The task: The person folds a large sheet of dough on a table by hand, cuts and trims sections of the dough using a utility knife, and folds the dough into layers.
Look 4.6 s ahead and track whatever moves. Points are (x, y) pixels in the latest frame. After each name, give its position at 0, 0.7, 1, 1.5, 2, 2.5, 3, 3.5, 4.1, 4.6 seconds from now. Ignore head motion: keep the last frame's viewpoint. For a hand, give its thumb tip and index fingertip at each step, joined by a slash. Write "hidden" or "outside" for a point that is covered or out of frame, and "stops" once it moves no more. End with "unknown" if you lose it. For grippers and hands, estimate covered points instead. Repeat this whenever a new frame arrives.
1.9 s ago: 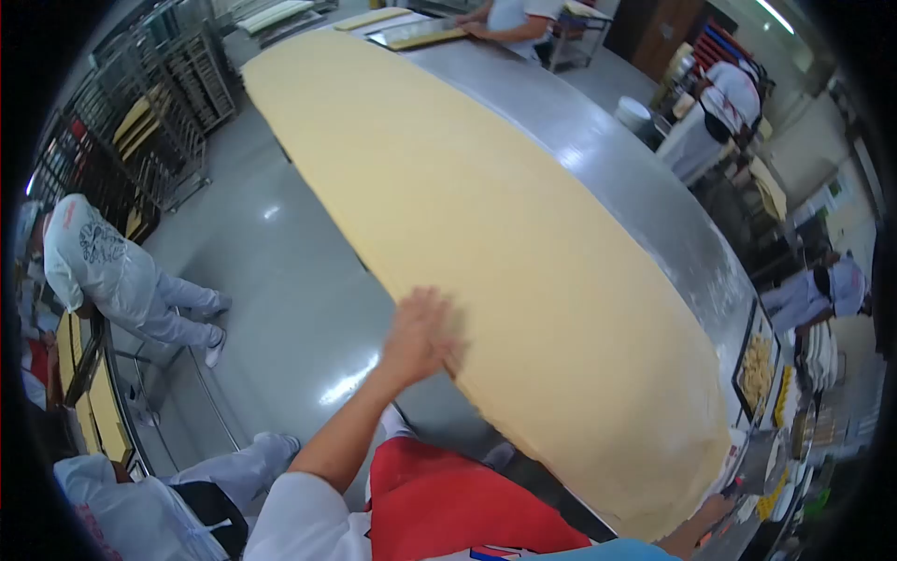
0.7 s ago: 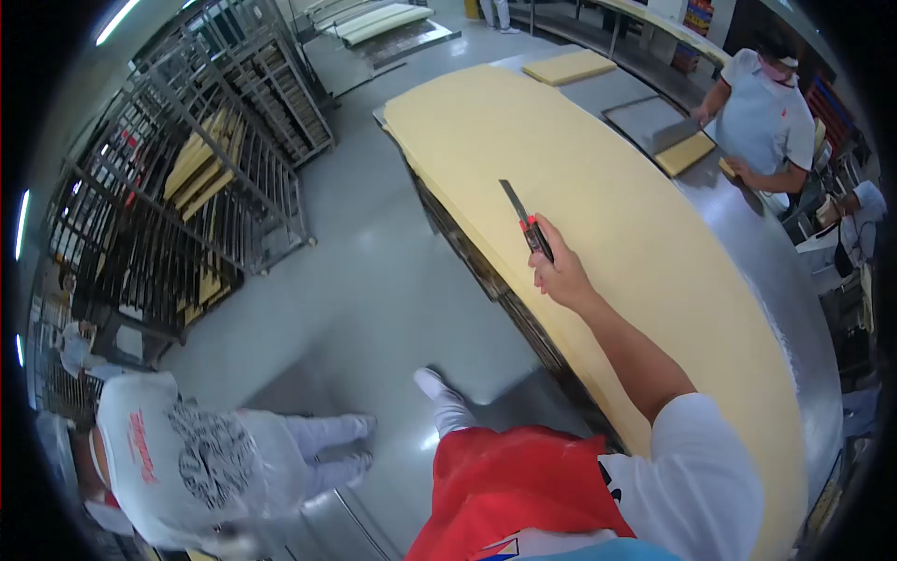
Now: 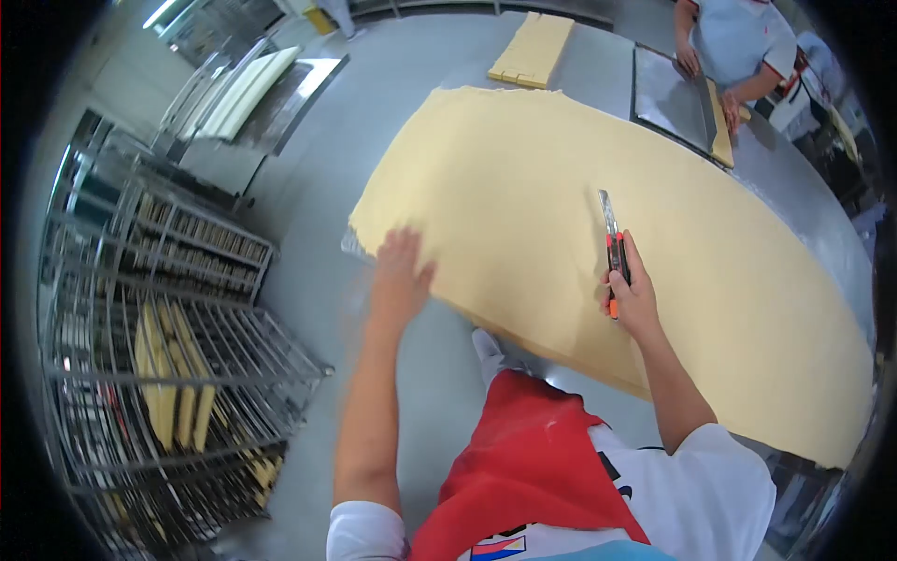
black and orange utility knife: (615, 255) (484, 149) (475, 106) (474, 97) (440, 167) (383, 295) (429, 466) (488, 526) (524, 532) (684, 546)
ragged dough offcut: hidden hidden hidden hidden (462, 196) (455, 204) (456, 176) (445, 83) outside (822, 151)
left hand: (431, 265)/(414, 232) (475, 109)/(475, 90) (419, 141)/(417, 119) (374, 209)/(387, 214) (362, 199)/(371, 197) (352, 210)/(366, 207) (377, 211)/(389, 199) (393, 54)/(403, 51) unknown
right hand: (615, 274)/(625, 235) (479, 171)/(499, 140) (470, 123)/(487, 100) (470, 110)/(484, 94) (435, 181)/(453, 160) (367, 334)/(388, 298) (416, 478)/(439, 468) (472, 528)/(492, 524) (512, 531)/(519, 529) (674, 552)/(685, 546)

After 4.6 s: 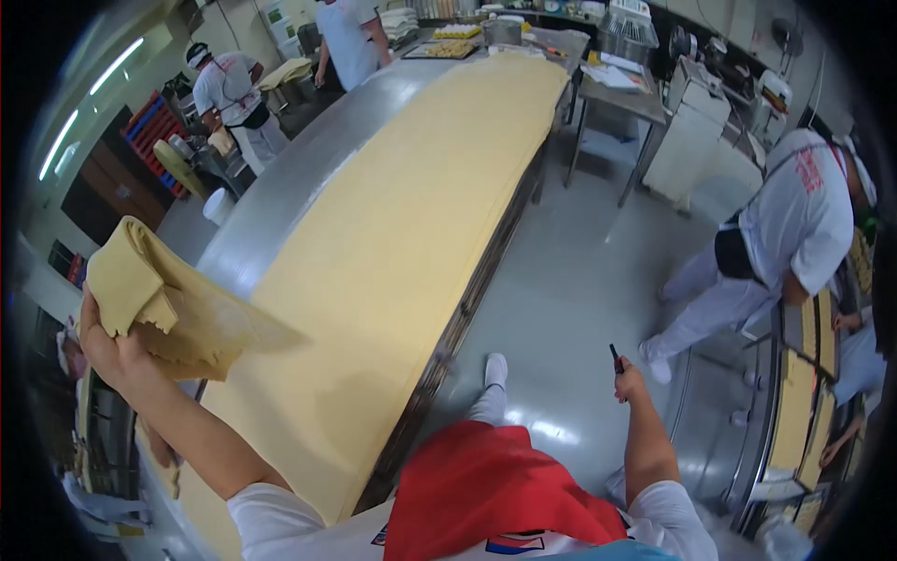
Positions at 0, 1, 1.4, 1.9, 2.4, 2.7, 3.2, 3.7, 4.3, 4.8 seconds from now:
black and orange utility knife: (618, 363) (667, 204) (667, 172) (647, 126) (574, 58) (499, 62) (461, 69) (482, 69) (564, 86) (592, 79)
ragged dough offcut: (161, 302) (417, 56) (430, 49) (455, 29) (462, 44) stops
left hand: (106, 293)/(95, 273) outside outside (490, 22)/(489, 24) (501, 97)/(481, 95) (501, 91)/(482, 90) (500, 90)/(480, 90) (500, 91)/(481, 89) (525, 95)/(508, 91) (516, 84)/(502, 78)
right hand: (621, 381)/(621, 357) (671, 211)/(666, 208) (671, 173)/(666, 174) (652, 127)/(646, 127) (584, 60)/(571, 55) (510, 67)/(498, 60) (470, 71)/(460, 67) (493, 68)/(481, 67) (578, 87)/(564, 82) (602, 81)/(590, 76)

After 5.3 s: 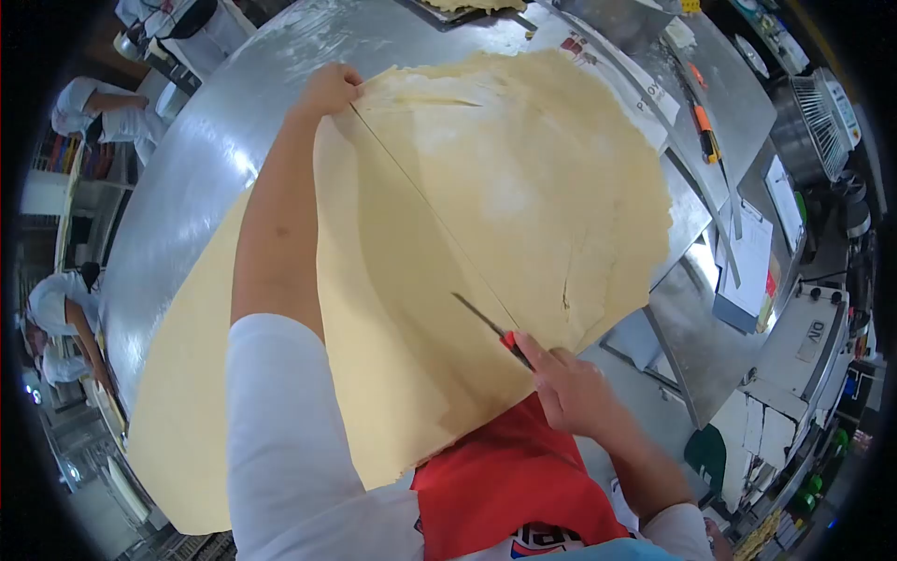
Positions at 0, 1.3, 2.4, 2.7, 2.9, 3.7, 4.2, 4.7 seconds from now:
black and orange utility knife: (510, 342) (409, 186) (428, 196) (402, 169) (409, 179) (432, 205) (464, 241) (517, 317)
floury ragged dough offcut: (491, 189) (495, 170) (501, 167) (505, 171) (505, 170) (509, 180) (509, 179) (513, 193)
left hand: (361, 92)/(358, 86) (374, 111)/(370, 101) (386, 111)/(374, 89) (397, 103)/(385, 79) (401, 96)/(390, 81) (418, 111)/(411, 97) (437, 139)/(424, 137) (458, 185)/(449, 188)
right hand: (543, 382)/(523, 331) (439, 224)/(423, 177) (465, 254)/(447, 193) (435, 229)/(417, 172) (441, 243)/(431, 182) (465, 265)/(449, 209) (502, 307)/(483, 242) (547, 376)/(532, 322)

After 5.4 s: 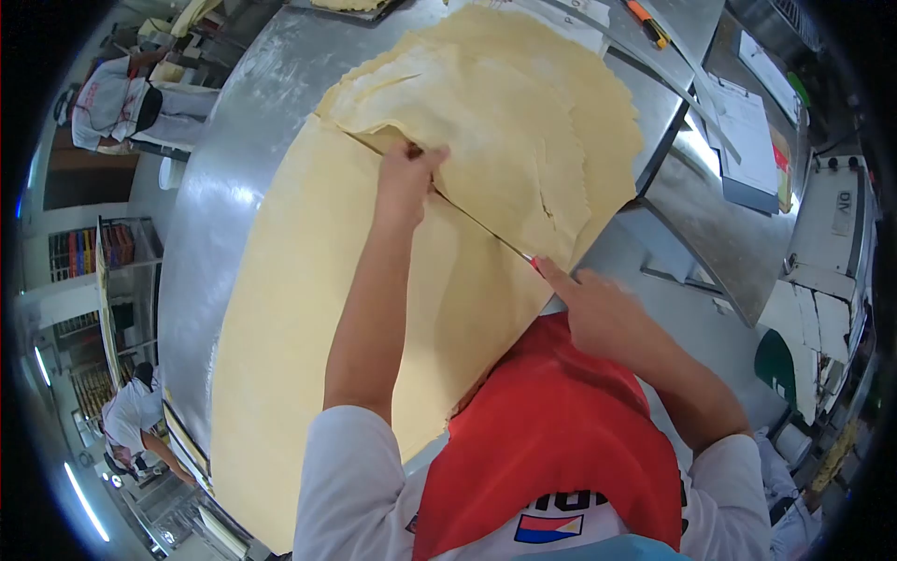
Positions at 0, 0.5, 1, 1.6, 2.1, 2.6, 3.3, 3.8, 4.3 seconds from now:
black and orange utility knife: (534, 262) (520, 252) (577, 294) (636, 330) (712, 331) (741, 247) (705, 164) (611, 128) (611, 128)
floury ragged dough offcut: (469, 129) (488, 129) (494, 145) (542, 160) (602, 125) outside hidden hidden hidden
left hand: (439, 144)/(432, 148) (462, 158)/(451, 156) (510, 195)/(498, 195) (541, 202)/(510, 187) (436, 85)/(436, 66) unknown
right hand: (578, 311)/(549, 259) (563, 299)/(533, 249) (618, 341)/(592, 294) (658, 372)/(645, 324) (717, 358)/(714, 321) (745, 284)/(744, 240) (721, 188)/(703, 150) (627, 170)/(609, 149) (543, 271)/(525, 255)

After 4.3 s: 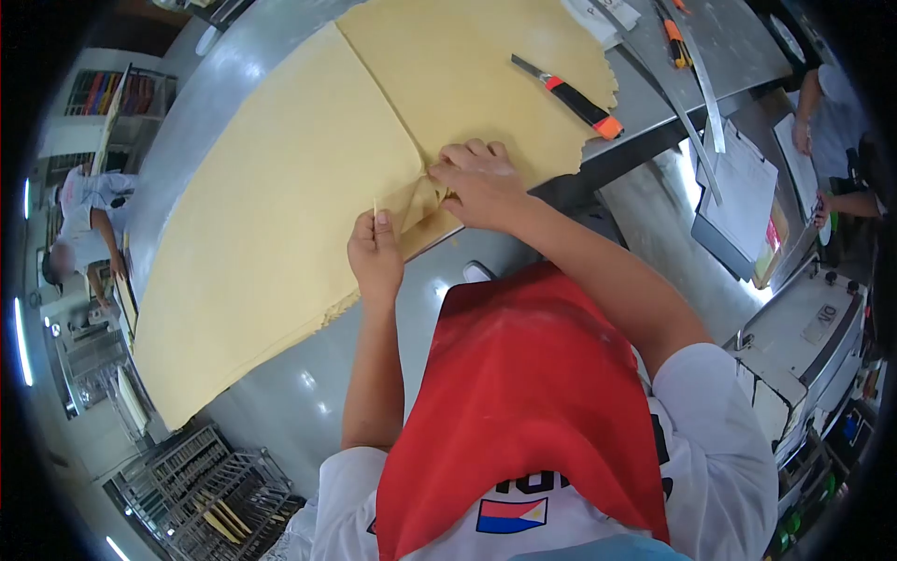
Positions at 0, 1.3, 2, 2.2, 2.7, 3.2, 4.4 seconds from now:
left hand: (386, 214)/(394, 218) (396, 209)/(393, 194) (397, 211)/(392, 201) (413, 228)/(398, 205) (427, 235)/(425, 205) (451, 251)/(439, 224) (349, 319)/(338, 308)
right hand: (449, 197)/(438, 177) (410, 165)/(408, 168) (413, 204)/(418, 216) (422, 213)/(431, 226) (456, 233)/(467, 240) (492, 215)/(498, 231) outside

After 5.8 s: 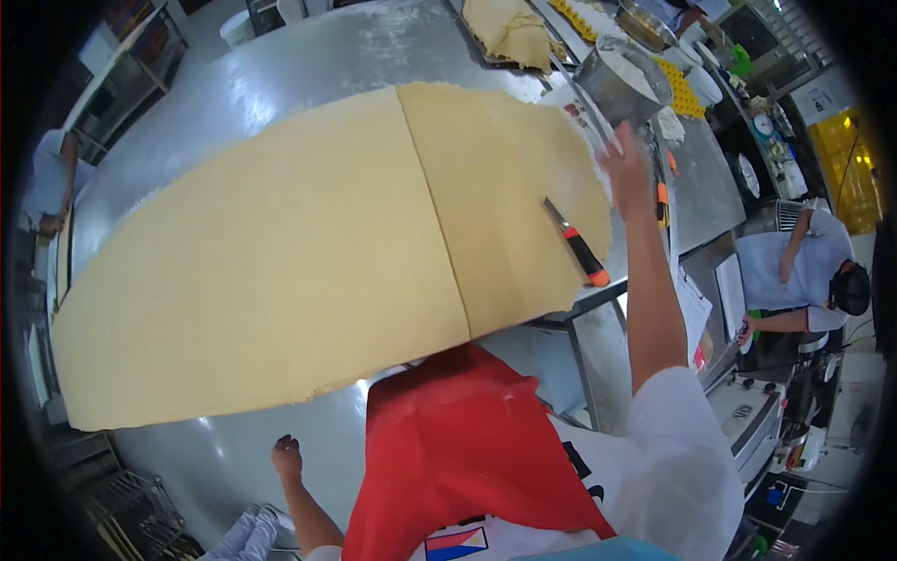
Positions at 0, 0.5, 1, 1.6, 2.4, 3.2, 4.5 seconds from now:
black and orange utility knife: (579, 247) (573, 200) (487, 107) (524, 188) (617, 254) (618, 77) (584, 177)
large dough sheet: (266, 266) (266, 266) (266, 266) (266, 266) (266, 266) (266, 266) (288, 209)
ragged dough offcut: hidden hidden hidden hidden (565, 208) (564, 133) (507, 49)
left hand: (294, 440)/(290, 434) (350, 460)/(346, 455) (364, 448)/(358, 445) (355, 463)/(355, 460) (327, 431)/(328, 429) (367, 445)/(362, 442) (489, 144)/(516, 141)
right hand: (602, 147)/(619, 125) (574, 220)/(577, 189) (495, 124)/(496, 99) (536, 209)/(533, 180) (612, 259)/(608, 266) (620, 76)/(609, 82) (544, 261)/(544, 249)

